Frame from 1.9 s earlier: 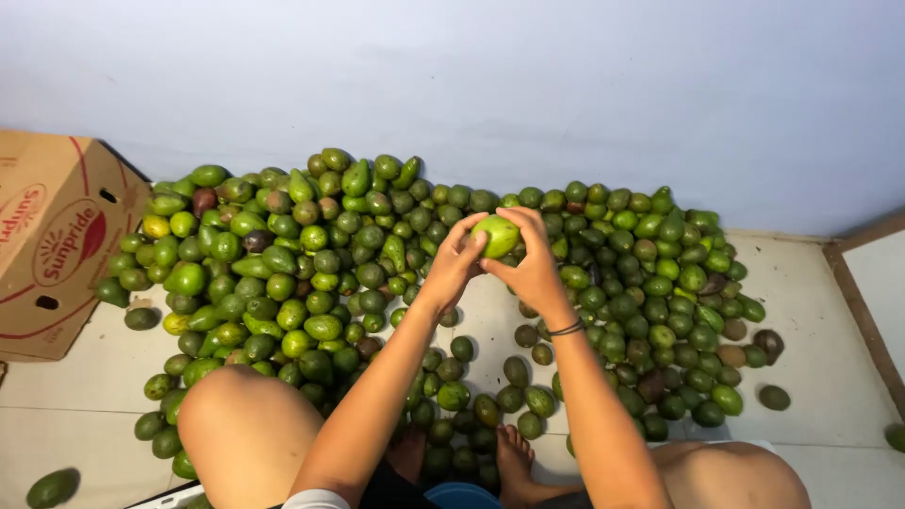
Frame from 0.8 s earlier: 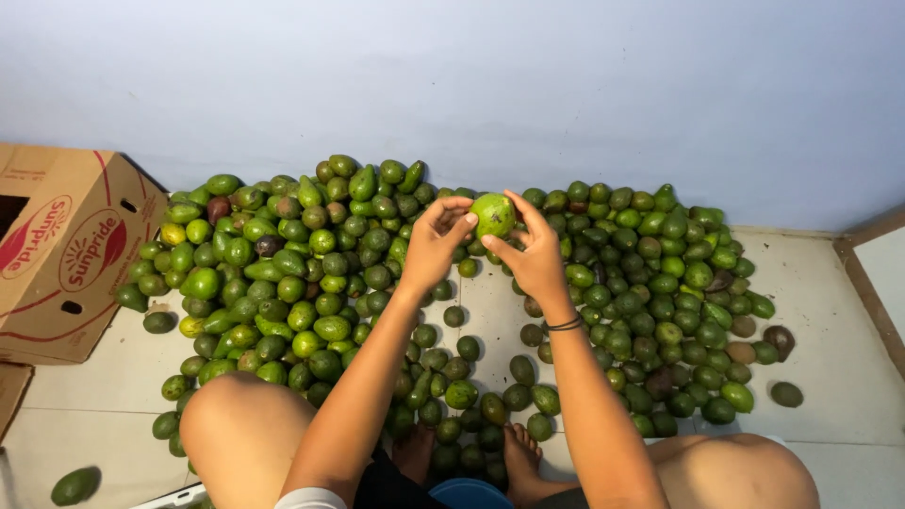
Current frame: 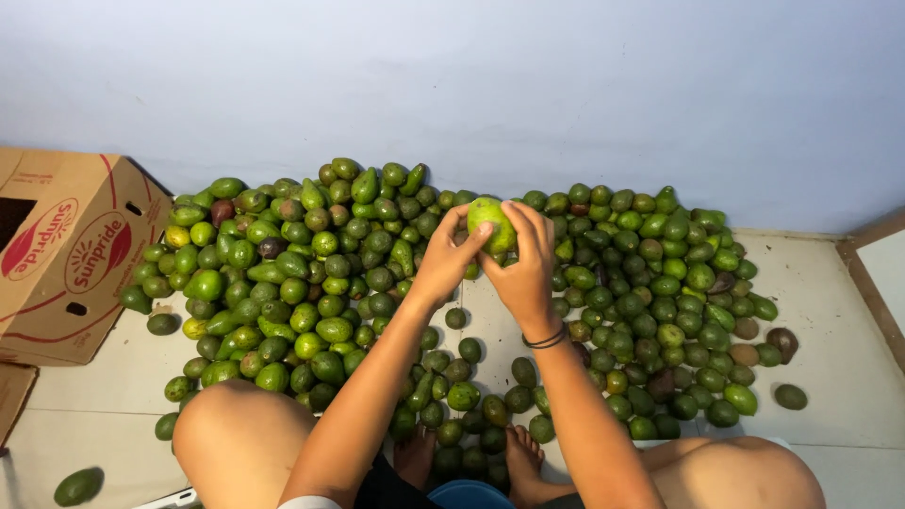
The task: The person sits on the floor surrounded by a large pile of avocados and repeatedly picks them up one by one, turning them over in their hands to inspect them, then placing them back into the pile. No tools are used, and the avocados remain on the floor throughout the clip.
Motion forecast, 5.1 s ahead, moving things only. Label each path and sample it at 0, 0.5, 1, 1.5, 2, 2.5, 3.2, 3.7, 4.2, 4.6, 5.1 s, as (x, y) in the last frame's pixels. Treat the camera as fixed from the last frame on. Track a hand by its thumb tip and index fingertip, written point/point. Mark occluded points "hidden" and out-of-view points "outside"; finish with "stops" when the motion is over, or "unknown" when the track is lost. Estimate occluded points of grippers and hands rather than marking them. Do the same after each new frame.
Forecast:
bright green avocado: (491, 223) (485, 223) (481, 228) (487, 227) (494, 234) (492, 242) (612, 290) hidden hidden hidden hidden
dark green avocado: (471, 349) (471, 349) (471, 349) (471, 349) (471, 349) (471, 349) (471, 349) (471, 349) (471, 349) (471, 349) (466, 331)
left hand: (491, 222)/(484, 207) (460, 204)/(495, 217) (488, 259)/(476, 199) (473, 241)/(467, 214) (470, 226)/(487, 224) (470, 229)/(482, 232) (495, 256)/(504, 252) (468, 334)/(464, 333) (446, 345)/(443, 344) (444, 341)/(443, 340) (446, 335)/(446, 332)
right hand: (477, 240)/(506, 203) (476, 245)/(504, 200) (487, 242)/(499, 200) (487, 249)/(514, 204) (490, 256)/(515, 218) (494, 246)/(505, 216) (602, 309)/(639, 267) unknown

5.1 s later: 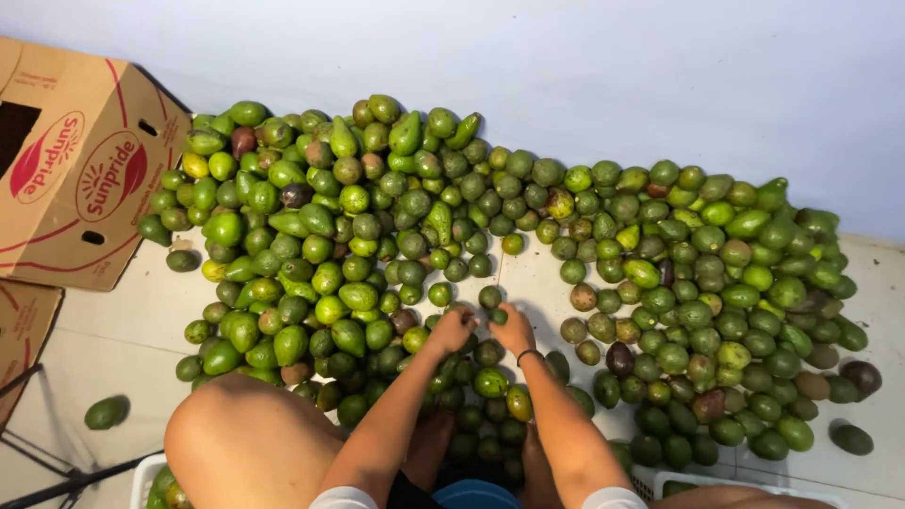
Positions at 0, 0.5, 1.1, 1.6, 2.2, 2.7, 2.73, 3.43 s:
dark green avocado: (498, 317) (527, 233) (556, 284) (582, 285) (566, 299) (583, 286) (584, 284) (589, 253)
left hand: (476, 319)/(475, 314) (506, 228)/(515, 205) (543, 288)/(535, 242) (553, 295)/(547, 254) (530, 262)/(540, 247) (584, 298)/(566, 236) (585, 297)/(569, 237) (589, 259)/(573, 208)
right hand: (487, 321)/(498, 306) (511, 253)/(559, 229) (539, 292)/(583, 254) (570, 293)/(608, 258) (545, 316)/(595, 258) (559, 286)/(604, 241) (559, 284)/(599, 238) (565, 246)/(607, 211)

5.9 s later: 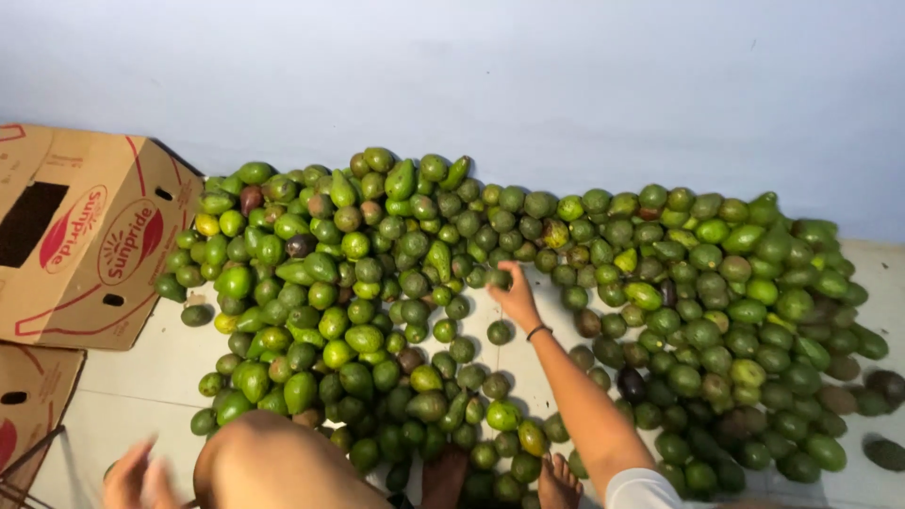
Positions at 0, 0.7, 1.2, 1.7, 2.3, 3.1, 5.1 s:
dark green avocado: (499, 279) (566, 297) (570, 281) (572, 278) (563, 278) (599, 275) hidden
left hand: (155, 464)/(146, 445) (590, 345)/(577, 270) (580, 296)/(553, 258) (571, 294)/(563, 251) (579, 300)/(549, 257) (576, 288)/(567, 251) unknown
right hand: (487, 285)/(496, 267) (605, 289)/(582, 282) (553, 297)/(592, 262) (589, 300)/(597, 250) (549, 294)/(586, 249) (570, 287)/(620, 265) (623, 281)/(620, 274)

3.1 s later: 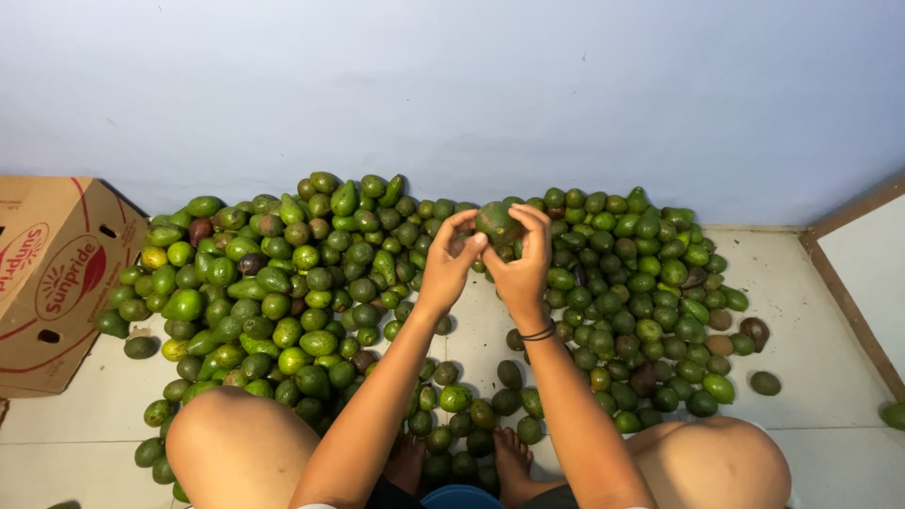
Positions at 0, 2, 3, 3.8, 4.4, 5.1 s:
dark green avocado: hidden hidden hidden (455, 226) (458, 234) (502, 239)
right hand: (479, 235)/(509, 210) (534, 256)/(533, 254) (442, 246)/(451, 228) (434, 257)/(437, 227) (440, 264)/(466, 216) (487, 252)/(510, 214)

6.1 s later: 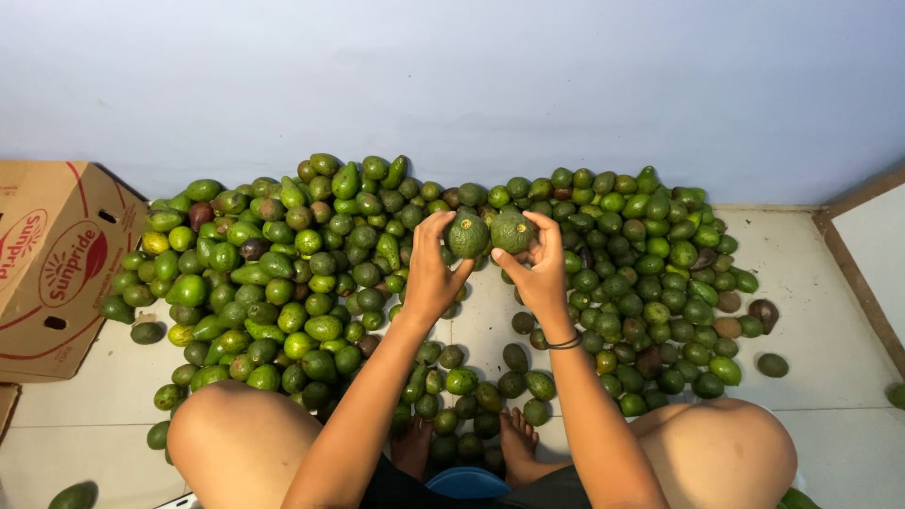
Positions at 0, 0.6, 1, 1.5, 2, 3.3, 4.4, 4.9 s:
dark green avocado: (468, 235) (471, 238) (474, 243) (472, 240) (472, 234) (471, 243) (430, 254) hidden
left hand: (471, 254)/(452, 213) (449, 237)/(462, 219) (459, 233)/(465, 227) (468, 234)/(457, 217) (492, 256)/(467, 211) (493, 262)/(466, 213) (433, 265)/(423, 228) unknown
right hand: (496, 252)/(525, 216) (502, 252)/(532, 215) (504, 258)/(534, 219) (504, 259)/(534, 220) (504, 261)/(534, 221) (497, 269)/(527, 226) (506, 270)/(529, 222) (511, 255)/(530, 219)

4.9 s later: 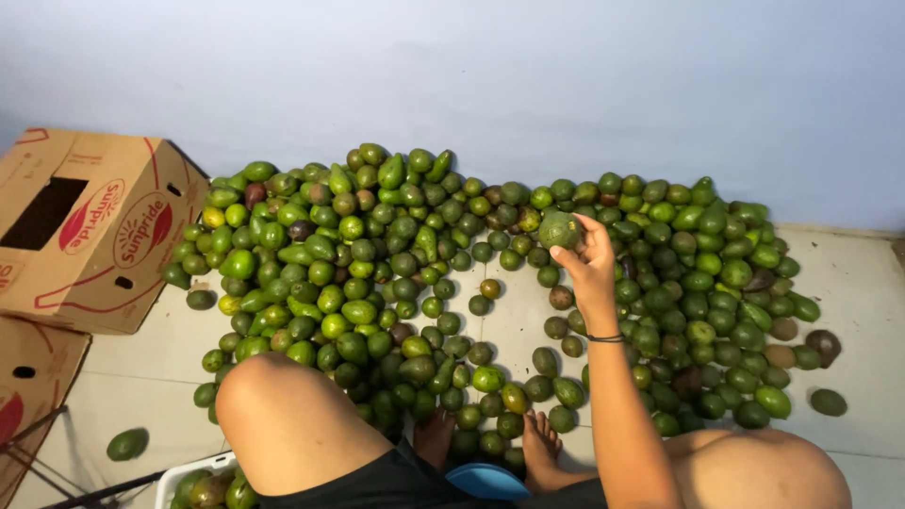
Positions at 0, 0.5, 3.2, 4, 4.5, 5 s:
dark green avocado: (559, 230) (539, 236) hidden hidden hidden hidden
dark green avocado: hidden hidden (400, 255) (513, 227) (546, 217) (535, 222)
right hand: (551, 248)/(574, 213) (529, 254)/(551, 218) unknown

